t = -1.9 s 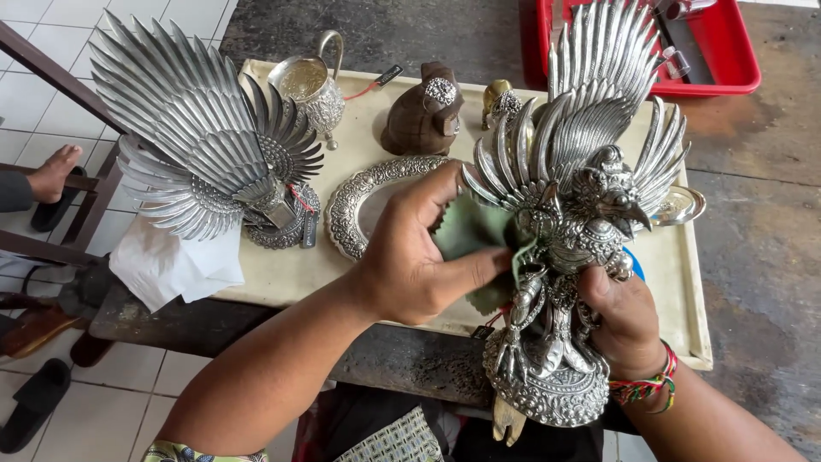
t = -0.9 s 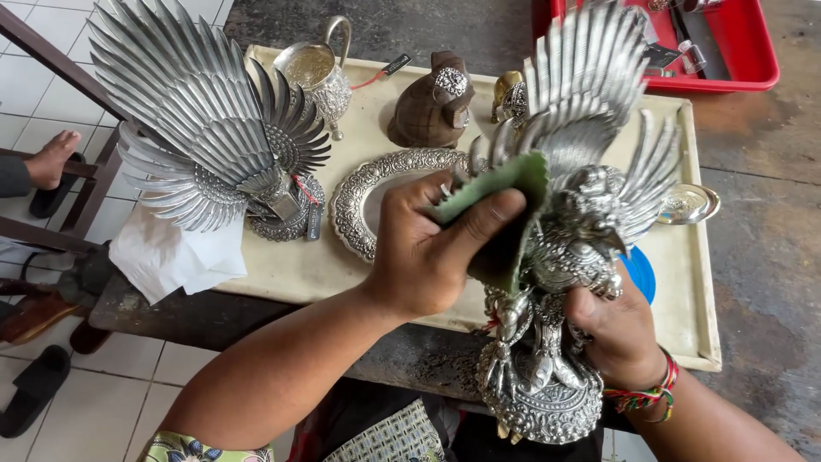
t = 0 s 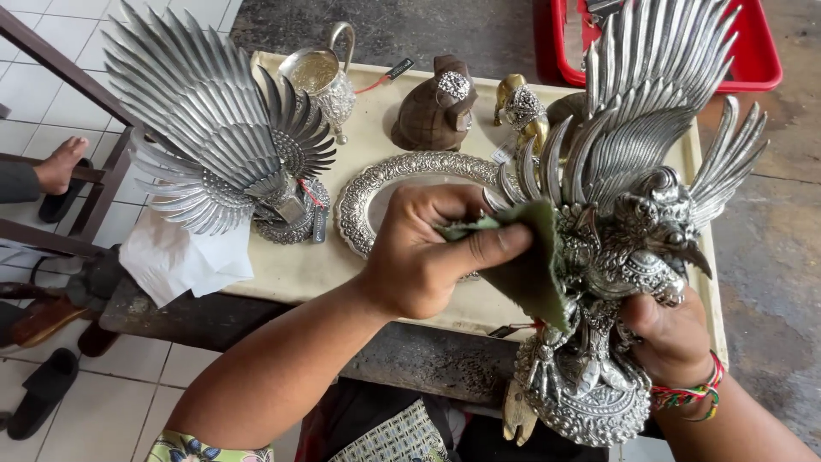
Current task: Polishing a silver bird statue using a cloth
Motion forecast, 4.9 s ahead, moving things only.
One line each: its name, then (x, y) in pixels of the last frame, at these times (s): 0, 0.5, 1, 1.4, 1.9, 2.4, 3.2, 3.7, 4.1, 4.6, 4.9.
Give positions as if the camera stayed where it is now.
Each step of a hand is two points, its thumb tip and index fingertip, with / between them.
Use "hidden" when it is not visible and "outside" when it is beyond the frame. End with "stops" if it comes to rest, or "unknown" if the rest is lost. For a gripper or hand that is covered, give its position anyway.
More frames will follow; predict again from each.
silver winged bird statue: (622, 237) (604, 241) (573, 246) (563, 240) (582, 234) (577, 225) (646, 189) (593, 202) (596, 198) (613, 198) (594, 195)
green polishing cloth: (529, 263) (522, 242) (492, 207) (458, 187) (480, 199) (497, 252) (608, 232) (550, 173) (548, 174) (563, 199) (542, 170)
left hand: (519, 238)/(505, 251) (518, 242)/(491, 269) (525, 249)/(534, 200) (492, 224)/(475, 215) (513, 233)/(499, 229) (534, 245)/(508, 200) (616, 306)/(604, 185) (607, 278)/(560, 123) (607, 288)/(557, 126) (626, 310)/(568, 145) (608, 254)/(565, 121)
right hand: (636, 306)/(604, 224) (612, 324)/(602, 242) (579, 318)/(585, 263) (564, 311)/(543, 257) (585, 301)/(573, 224) (542, 286)/(553, 231) (603, 227)/(595, 214) (556, 252)/(549, 231) (556, 254)/(554, 218) (566, 240)/(581, 202) (549, 240)/(561, 212)

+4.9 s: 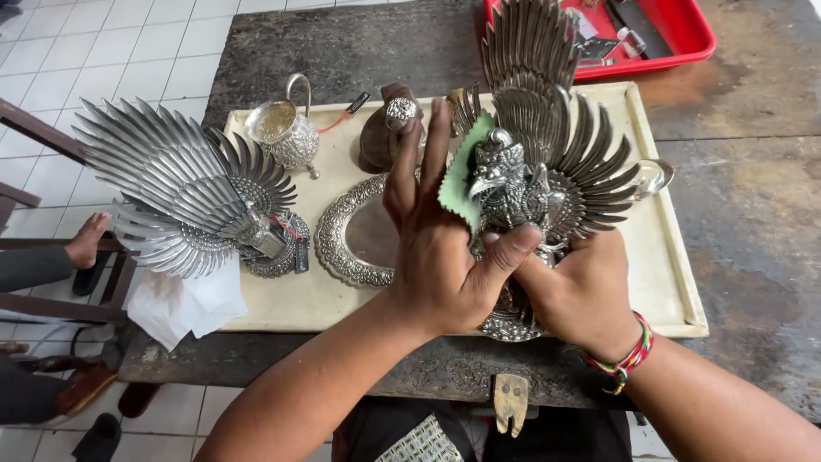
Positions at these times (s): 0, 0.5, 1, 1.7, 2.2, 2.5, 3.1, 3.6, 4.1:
silver winged bird statue: (529, 186) (540, 194) (513, 202) (503, 245) (552, 285) (581, 291) (567, 264) (575, 279) (577, 287)
green polishing cloth: (462, 173) (465, 237) (394, 168) (458, 233) (496, 320) (503, 319) (477, 286) (486, 294) (487, 302)
left hand: (528, 238)/(478, 127) (522, 230)/(480, 229) (395, 179)/(383, 133) (449, 280)/(485, 223) (508, 286)/(515, 287) (525, 314)/(520, 295) (482, 268)/(486, 237) (483, 281)/(494, 259) (494, 286)/(500, 282)
right hand: (496, 234)/(504, 207) (511, 237)/(520, 198) (485, 246)/(494, 212) (484, 292)/(474, 250) (562, 340)/(504, 279) (643, 344)/(597, 308) (630, 284)/(594, 241) (649, 321)/(608, 260) (648, 333)/(593, 278)

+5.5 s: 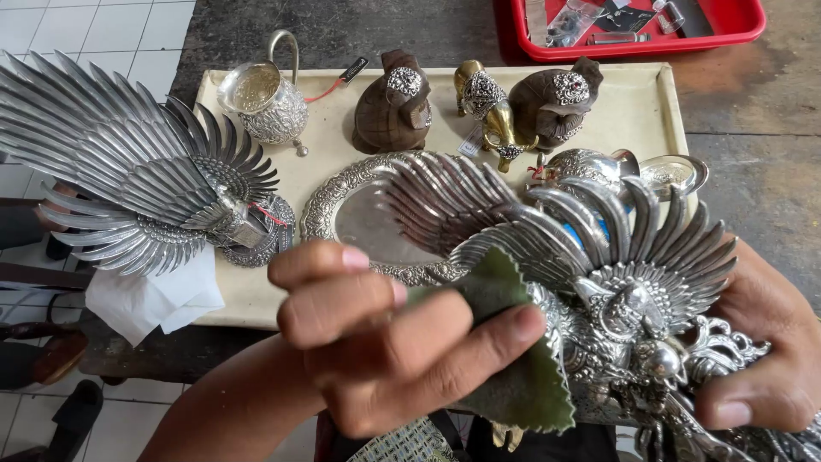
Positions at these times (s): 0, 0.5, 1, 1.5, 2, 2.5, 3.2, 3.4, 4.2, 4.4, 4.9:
silver winged bird statue: hidden hidden hidden (608, 312) (551, 327) (559, 322) (528, 262) (522, 234) (525, 228) (535, 221) (535, 234)
green polishing cloth: (511, 353) (508, 337) (506, 333) (487, 325) (469, 327) (460, 340) (440, 229) (416, 212) (428, 226) (428, 247) (429, 260)
left hand: (545, 306)/(486, 325) (524, 366)/(528, 280) (498, 348)/(511, 281) (438, 355)/(497, 262) (468, 280)/(455, 270) (447, 313)/(487, 282) (474, 238)/(478, 237) (459, 221)/(456, 204) (470, 235)/(492, 203) (479, 252)/(500, 218) (468, 269)/(504, 226)

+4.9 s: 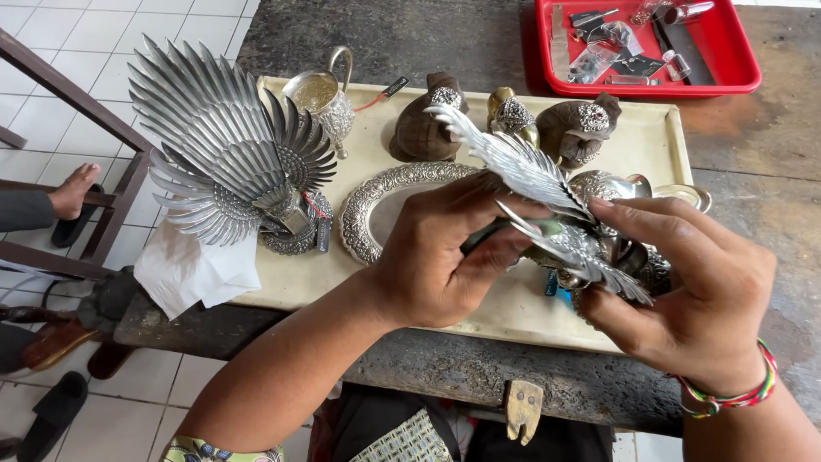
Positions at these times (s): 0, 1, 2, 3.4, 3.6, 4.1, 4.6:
silver winged bird statue: (564, 231) (577, 240) (578, 233) (595, 215) (597, 222) (563, 206) (558, 190)
green polishing cloth: (482, 236) (561, 267) (543, 261) (566, 286) (580, 300) (549, 290) (557, 253)
left hand: (521, 241)/(548, 213) (531, 282)/(526, 246) (479, 257)/(479, 246) (565, 271)/(519, 217) (562, 284)/(485, 150) (550, 256)/(496, 156) (532, 220)/(554, 257)
right hand: (592, 274)/(599, 213) (623, 313)/(636, 236) (649, 337)/(630, 231) (604, 290)/(615, 197) (606, 309)/(617, 220) (559, 279)/(593, 206) (574, 248)/(651, 176)

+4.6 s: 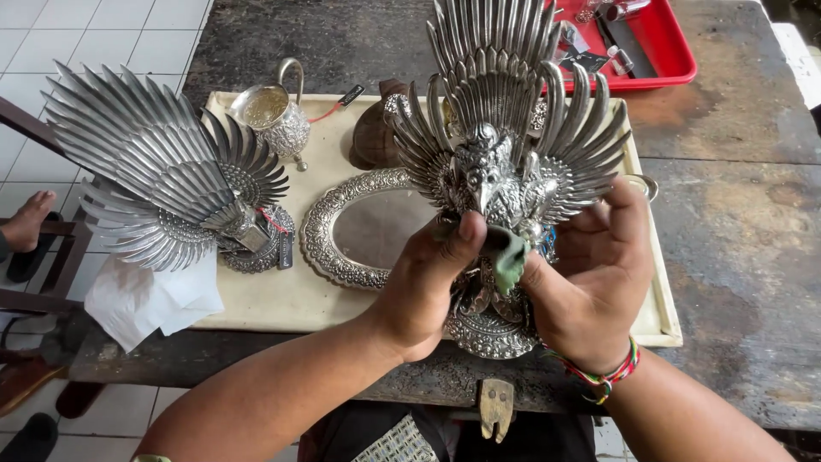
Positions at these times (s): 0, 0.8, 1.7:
silver winged bird statue: (500, 193) (500, 207) (504, 241)
green polishing cloth: (505, 254) (593, 247) hidden
left hand: (475, 224)/(504, 258) (515, 274)/(525, 258) (435, 253)/(439, 302)
right hand: (519, 249)/(587, 173) (563, 258)/(603, 231) (559, 295)/(559, 307)

